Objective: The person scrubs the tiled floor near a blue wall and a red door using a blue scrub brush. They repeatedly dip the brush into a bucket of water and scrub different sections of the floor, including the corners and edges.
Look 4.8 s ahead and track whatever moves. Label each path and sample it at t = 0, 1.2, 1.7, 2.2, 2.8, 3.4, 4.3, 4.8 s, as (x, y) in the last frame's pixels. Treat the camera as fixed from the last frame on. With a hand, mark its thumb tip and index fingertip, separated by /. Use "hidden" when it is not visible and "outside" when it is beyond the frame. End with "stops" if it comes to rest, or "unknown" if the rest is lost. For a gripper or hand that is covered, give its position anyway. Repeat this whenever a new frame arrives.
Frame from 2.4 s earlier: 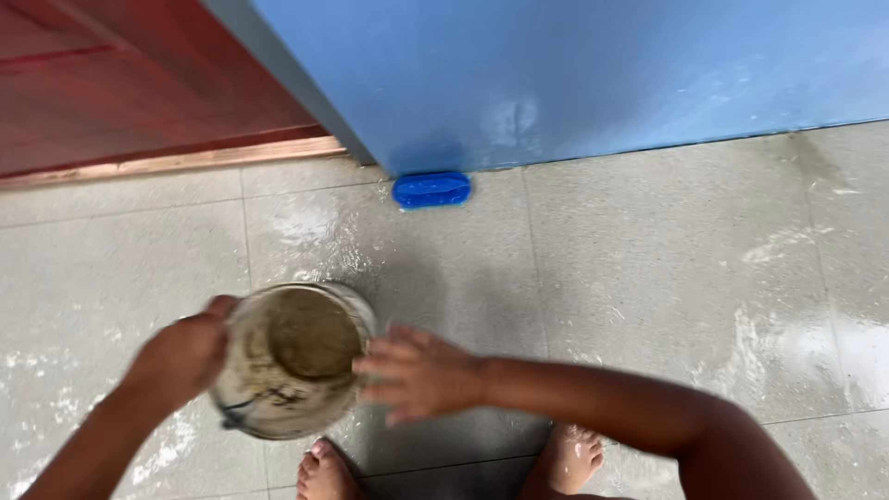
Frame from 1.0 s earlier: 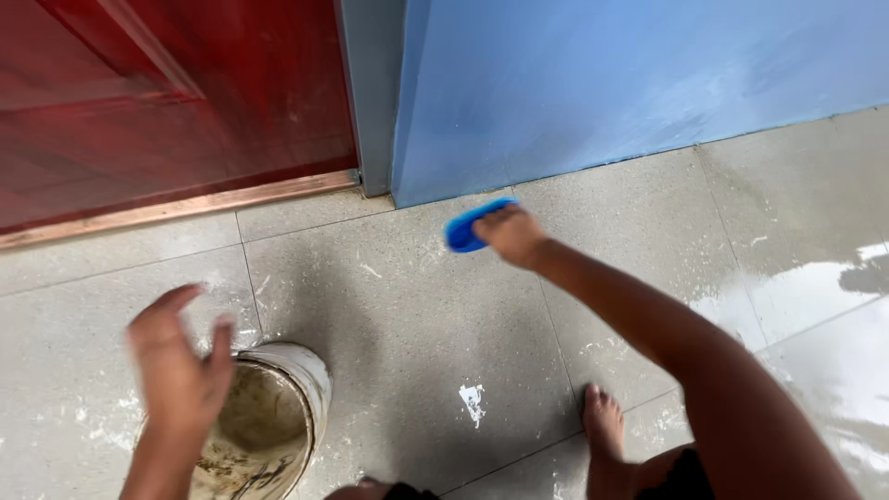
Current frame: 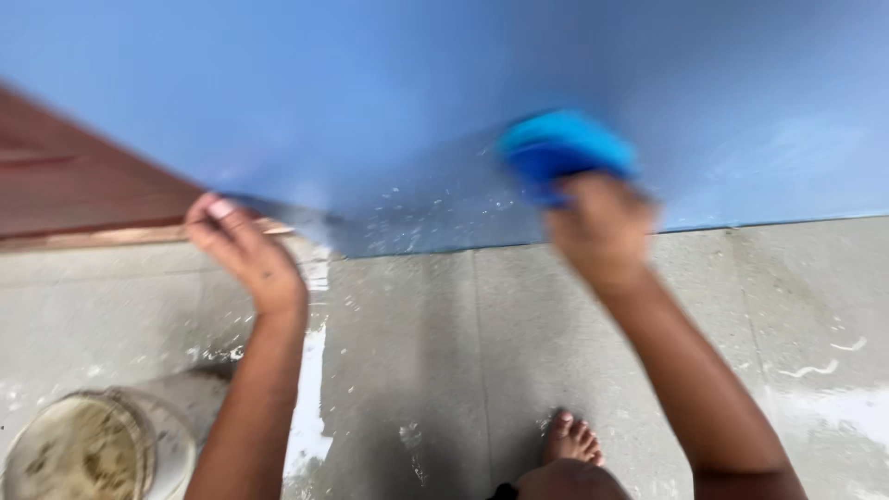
blue scrub brush: (567, 160) (512, 229) (449, 231) (505, 230) (326, 247) (396, 285) (429, 277) (422, 275)
left hand: (224, 202)/(218, 196) (223, 214)/(188, 210) (205, 213)/(159, 226) (59, 155)/(48, 124) outside (124, 219)/(102, 209) (443, 302)/(446, 276) (446, 294)/(458, 266)
right hand: (565, 194)/(558, 190) (494, 255)/(499, 264) (431, 254)/(440, 259) (503, 242)/(504, 247) (368, 264)/(369, 257) (425, 291)/(439, 270) (465, 297)/(483, 261) (463, 297)/(475, 263)

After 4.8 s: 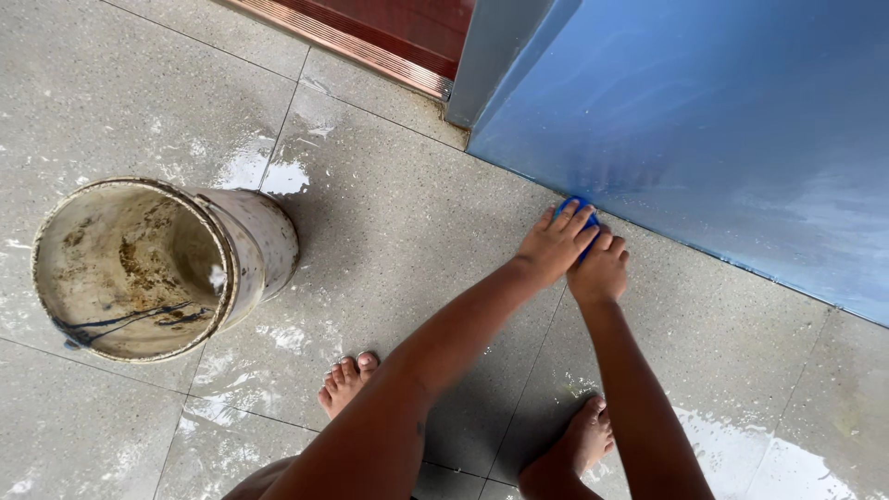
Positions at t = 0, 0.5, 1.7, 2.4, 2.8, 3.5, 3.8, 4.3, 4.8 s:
blue scrub brush: (583, 226) (424, 170) (550, 277) (393, 179) (518, 273) (553, 311) (471, 260) (551, 307) (472, 279)
left hand: (567, 247)/(597, 225) (415, 180)/(430, 152) (541, 251)/(542, 245) (388, 160)/(381, 144) (527, 265)/(521, 246) (544, 303)/(542, 278) (471, 240)/(471, 239) (535, 288)/(538, 291) (468, 302)/(490, 263)
right hand: (572, 255)/(607, 228) (431, 199)/(450, 167) (533, 288)/(553, 262) (397, 198)/(400, 161) (515, 299)/(532, 280) (545, 326)/(562, 301) (461, 280)/(481, 254) (542, 325)/(548, 296) (485, 303)/(484, 273)

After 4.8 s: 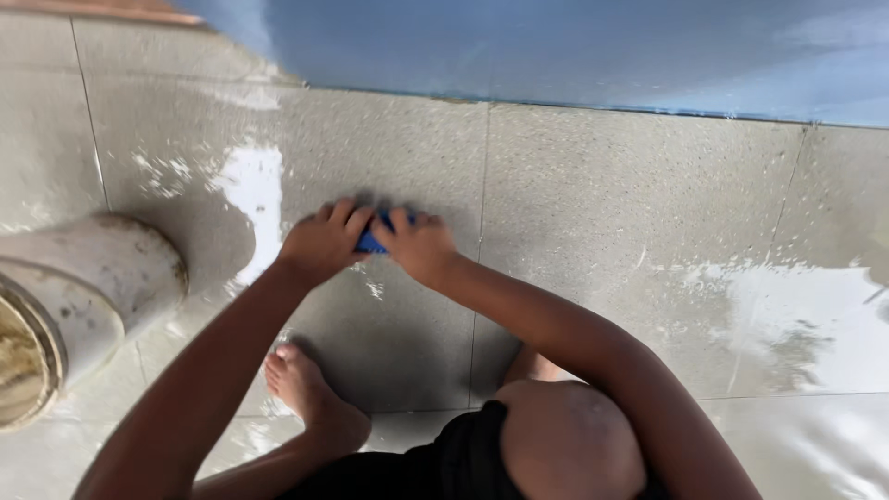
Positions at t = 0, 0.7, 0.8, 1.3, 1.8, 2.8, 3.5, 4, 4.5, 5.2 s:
blue scrub brush: (372, 232) (503, 211) (449, 218) (675, 183) (521, 219) (678, 222) (615, 245) (517, 273) (708, 262) (666, 270)
left hand: (375, 257)/(380, 210) (488, 235)/(499, 194) (434, 247)/(445, 198) (637, 193)/(665, 163) (514, 245)/(512, 203) (654, 228)/(675, 204) (600, 268)/(614, 232) (520, 289)/(525, 248) (687, 250)/(702, 241) (647, 275)/(667, 252)
right hand: (404, 250)/(383, 220) (523, 219)/(516, 211) (474, 224)/(462, 214) (651, 200)/(682, 171) (543, 228)/(529, 217) (657, 239)/(678, 218) (607, 260)/(616, 245) (529, 279)/(534, 270) (678, 268)/(713, 258) (642, 287)/(667, 275)

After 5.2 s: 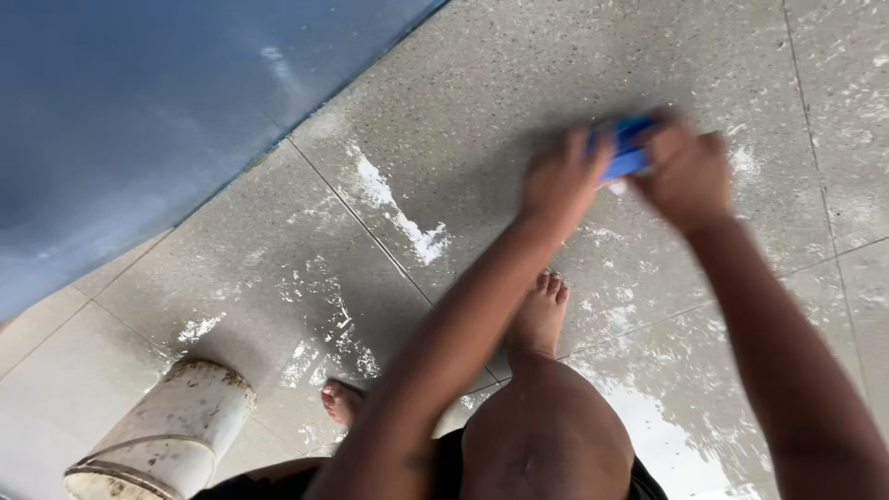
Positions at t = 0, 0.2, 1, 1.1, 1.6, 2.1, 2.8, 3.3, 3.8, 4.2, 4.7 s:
blue scrub brush: (625, 147) (622, 143) (575, 147) (509, 185) (303, 308) (396, 271) (455, 256) (274, 346) (452, 259) (273, 349) (461, 263)
left hand: (598, 172)/(597, 136) (601, 172)/(601, 127) (559, 168)/(549, 133) (503, 218)/(486, 182) (319, 323)/(299, 310) (382, 274)/(379, 270) (452, 269)/(442, 241) (297, 360)/(277, 349) (449, 271)/(441, 268) (278, 363)/(267, 362) (455, 268)/(463, 266)
right hand: (617, 178)/(639, 148) (616, 173)/(640, 144) (549, 179)/(597, 134) (518, 213)/(534, 169) (329, 296)/(330, 292) (418, 278)/(397, 264) (466, 264)/(476, 247) (276, 348)/(276, 353) (447, 290)/(456, 272) (282, 343)/(283, 349) (469, 294)/(464, 264)

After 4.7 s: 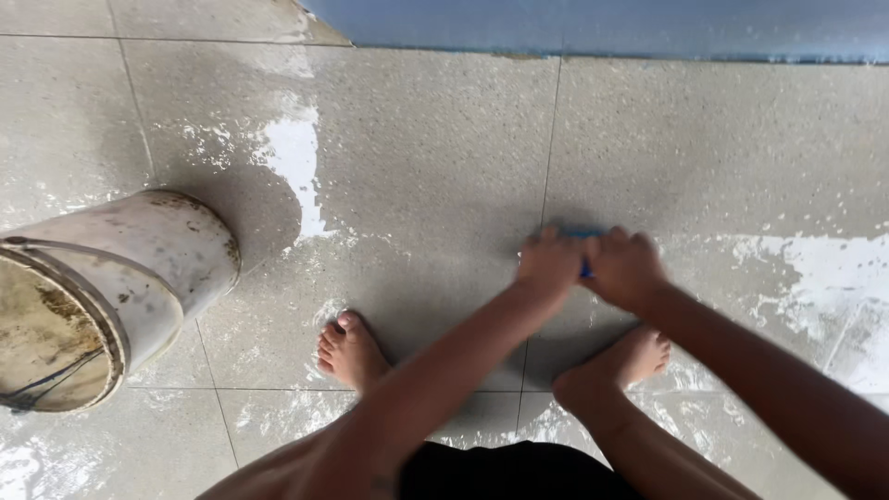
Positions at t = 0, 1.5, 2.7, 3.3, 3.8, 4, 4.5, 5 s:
blue scrub brush: (585, 251) (541, 255) (552, 195) (644, 89) (570, 84) (600, 86) (593, 75) (570, 77)
left hand: (572, 253)/(575, 255) (531, 264)/(526, 272) (552, 212)/(559, 192) (638, 88)/(636, 87) (557, 146)/(567, 110) (562, 137)/(550, 83) (557, 108)/(571, 73) (536, 91)/(548, 69)
right hand: (579, 282)/(595, 253) (533, 274)/(544, 268) (561, 222)/(577, 202) (625, 116)/(659, 83) (594, 102)/(603, 78) (635, 119)/(635, 89) (597, 92)/(593, 94) (578, 86)/(572, 70)

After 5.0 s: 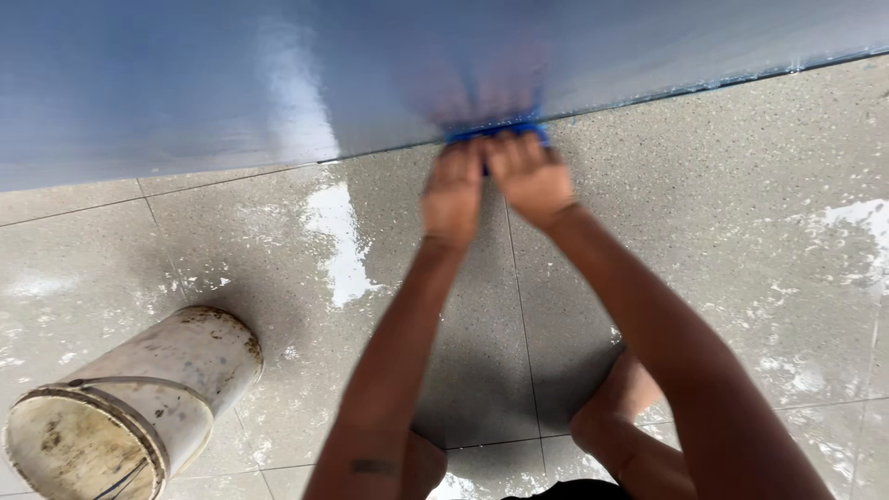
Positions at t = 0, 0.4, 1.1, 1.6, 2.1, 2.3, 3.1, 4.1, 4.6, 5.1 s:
blue scrub brush: (493, 144) (464, 154) (523, 155) (336, 186) (383, 189) (276, 202) (196, 232) (348, 245) (422, 201) (404, 219)
dirty white bucket: (133, 407) (133, 407) (133, 407) (133, 407) (133, 407) (133, 407) (133, 407) (100, 434) outside outside
left hand: (469, 160)/(475, 141) (439, 175)/(443, 154) (500, 155)/(510, 146) (310, 200)/(305, 181) (347, 183)/(353, 182) (252, 214)/(256, 204) (215, 218)/(199, 206) outside outside (127, 435)/(112, 406)
right hand: (499, 153)/(491, 141) (466, 164)/(457, 146) (526, 175)/(521, 136) (349, 195)/(330, 174) (402, 206)/(388, 167) (312, 219)/(281, 182) (220, 234)/(219, 204) (373, 261)/(345, 229) (444, 225)/(409, 174) (429, 238)/(396, 192)

